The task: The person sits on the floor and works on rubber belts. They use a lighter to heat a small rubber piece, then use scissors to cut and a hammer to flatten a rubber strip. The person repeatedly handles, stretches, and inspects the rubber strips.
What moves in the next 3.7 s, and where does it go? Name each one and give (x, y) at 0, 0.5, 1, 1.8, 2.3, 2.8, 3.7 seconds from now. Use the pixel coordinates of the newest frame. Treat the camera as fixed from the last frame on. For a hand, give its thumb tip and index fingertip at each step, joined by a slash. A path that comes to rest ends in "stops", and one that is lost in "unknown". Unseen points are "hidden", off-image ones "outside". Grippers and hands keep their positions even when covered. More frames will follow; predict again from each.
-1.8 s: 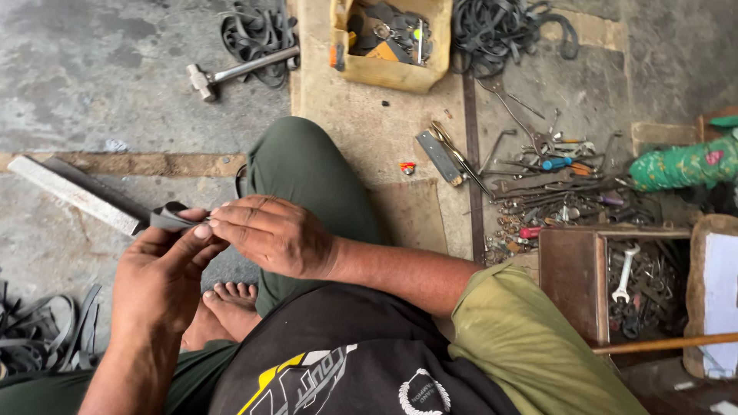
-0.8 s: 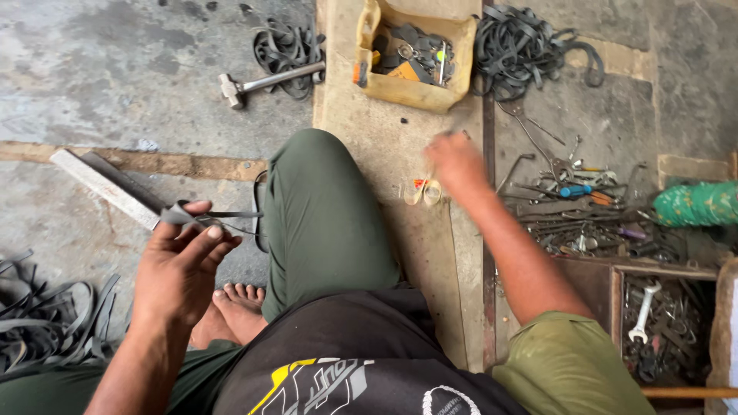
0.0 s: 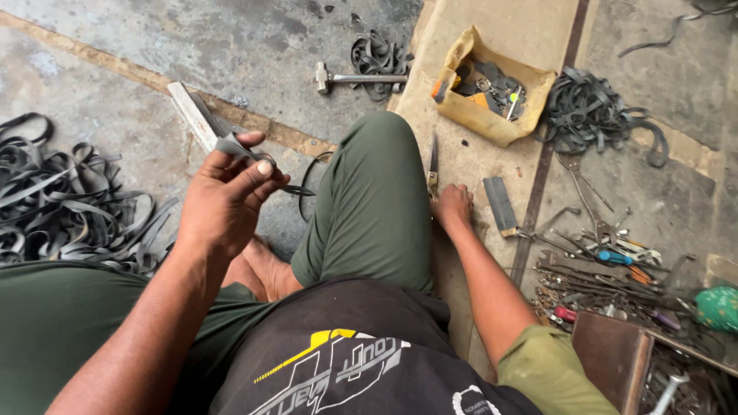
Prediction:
brass-handled scissors: (432, 176) (425, 160) (435, 152) (301, 137) (310, 148) (314, 153) (453, 180)
looped black rubber strip: (248, 154) (262, 140) (260, 126) (258, 130) (259, 128) (263, 130) (297, 157)
left hand: (264, 167)/(260, 139) (279, 149)/(270, 121) (277, 138)/(274, 114) (279, 133)/(270, 112) (286, 140)/(277, 124) (289, 141)/(282, 126) (278, 144)/(294, 156)
right hand: (427, 196)/(447, 186) (435, 178)/(436, 171) (435, 177)/(444, 166) (311, 203)/(330, 158) (322, 197)/(333, 171) (328, 195)/(333, 173) (441, 205)/(464, 198)

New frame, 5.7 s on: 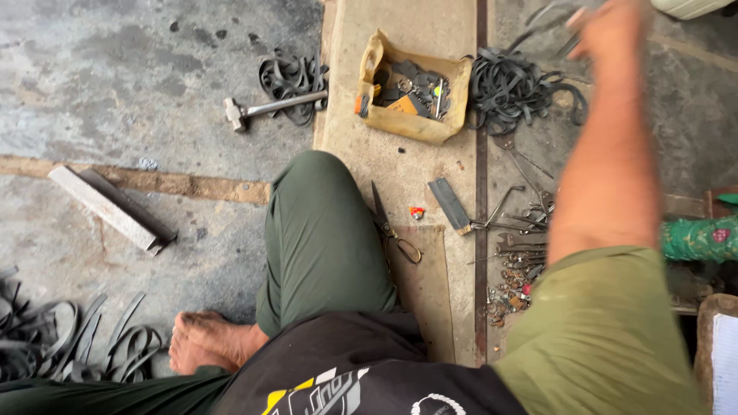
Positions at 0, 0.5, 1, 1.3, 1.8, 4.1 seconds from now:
left hand: (81, 308)/(96, 296) (152, 314)/(159, 313) (199, 385)/(207, 382) (167, 358)/(174, 351) outside (182, 202)/(184, 206)

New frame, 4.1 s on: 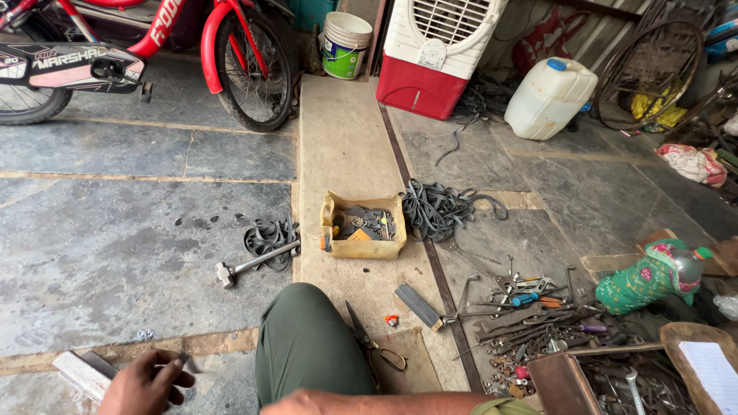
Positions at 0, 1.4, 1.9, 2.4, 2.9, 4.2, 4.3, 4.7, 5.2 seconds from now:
long black rubber strip: (182, 362) (294, 322) (195, 327) (183, 357) (209, 362) (206, 353) (206, 365) (155, 378) (166, 390)
left hand: (184, 356)/(185, 361) (157, 339)/(170, 319) (209, 390)/(209, 370) (145, 344)/(160, 334) (103, 355)/(117, 355) (118, 383)/(129, 353) (118, 381)/(131, 365) outside (125, 411)/outside

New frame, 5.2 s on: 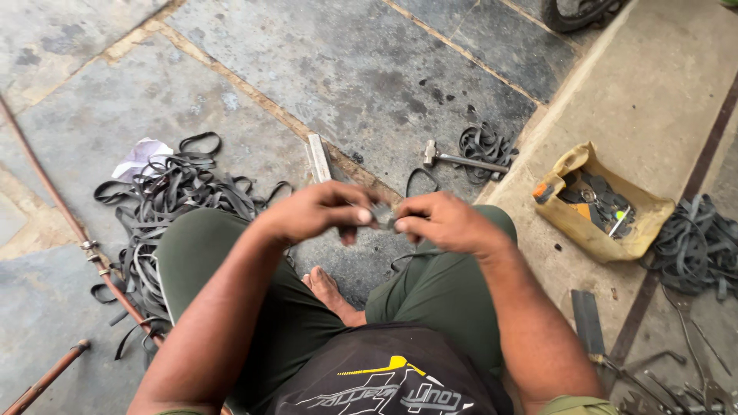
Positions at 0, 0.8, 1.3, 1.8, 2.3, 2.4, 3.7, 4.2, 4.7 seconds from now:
long black rubber strip: (383, 219) (373, 213) (381, 211) (389, 193) (357, 235) (352, 239) (355, 196) (344, 195) (344, 203)
left hand: (363, 215)/(363, 225) (339, 214)/(337, 224) (300, 215)/(302, 229) (207, 158)/(208, 158) (289, 176)/(293, 180) (302, 181)/(307, 184) (248, 161)/(259, 159) (259, 171)/(261, 171) (267, 177)/(273, 179)
right hand: (405, 226)/(409, 230) (408, 213)/(410, 219) (456, 202)/(457, 207) (531, 166)/(528, 170) (425, 196)/(421, 183) (391, 202)/(386, 188) (394, 210)/(387, 213) (397, 209)/(396, 215) (402, 215)/(397, 227)

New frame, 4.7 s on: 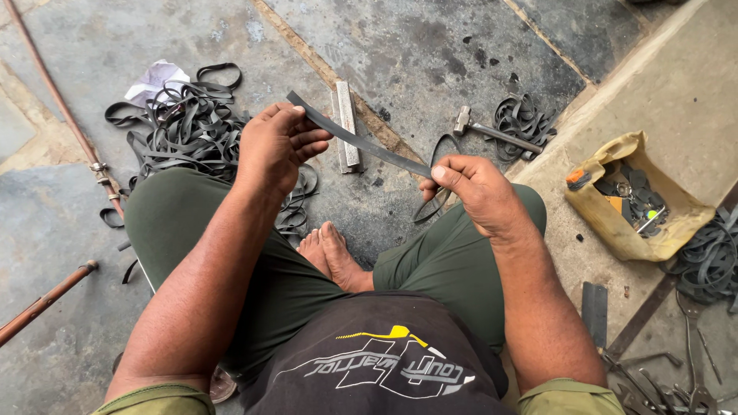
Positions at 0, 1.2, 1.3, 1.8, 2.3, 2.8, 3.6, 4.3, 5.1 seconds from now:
long black rubber strip: (375, 150) (397, 179) (399, 175) (373, 181) (378, 158) (325, 135) (346, 141) (380, 174) (394, 192)
left hand: (295, 110)/(301, 113) (275, 112)/(302, 141) (271, 108)/(303, 135) (246, 85)/(320, 106) (311, 106)/(310, 78) (180, 63)/(176, 67) (137, 76)/(129, 72) (281, 90)/(268, 89) (382, 184)/(386, 178)
right hand: (436, 172)/(428, 184) (464, 187)/(480, 195) (469, 183)/(484, 195) (459, 184)/(468, 179) (409, 192)/(399, 199) (434, 187)/(428, 203) (525, 197)/(516, 216) (461, 191)/(451, 207) (414, 195)/(400, 204)

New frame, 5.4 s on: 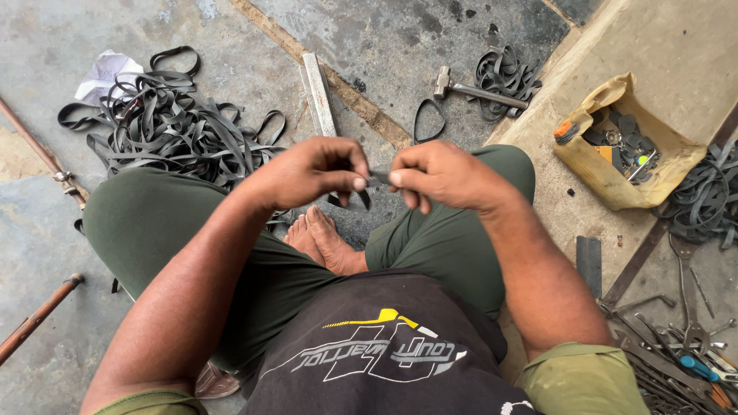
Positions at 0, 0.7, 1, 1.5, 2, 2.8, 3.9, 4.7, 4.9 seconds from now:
long black rubber strip: (378, 179) (379, 183) (377, 186) (385, 189) (425, 155) (397, 173) (420, 141) (404, 146) (402, 146)
left hand: (362, 183)/(362, 183) (340, 171)/(338, 170) (365, 189)/(366, 186) (379, 195)/(379, 190) (281, 146)/(280, 147) (373, 175)/(370, 173) (367, 148)/(364, 140) (395, 145)/(387, 154) (400, 149)/(389, 152)
right hand: (396, 179)/(401, 192) (420, 187)/(415, 185) (392, 184)/(393, 187) (394, 184)/(395, 186) (568, 177)/(566, 178) (424, 181)/(426, 182) (479, 136)/(472, 135) (408, 152)/(396, 149) (408, 147)/(402, 147)

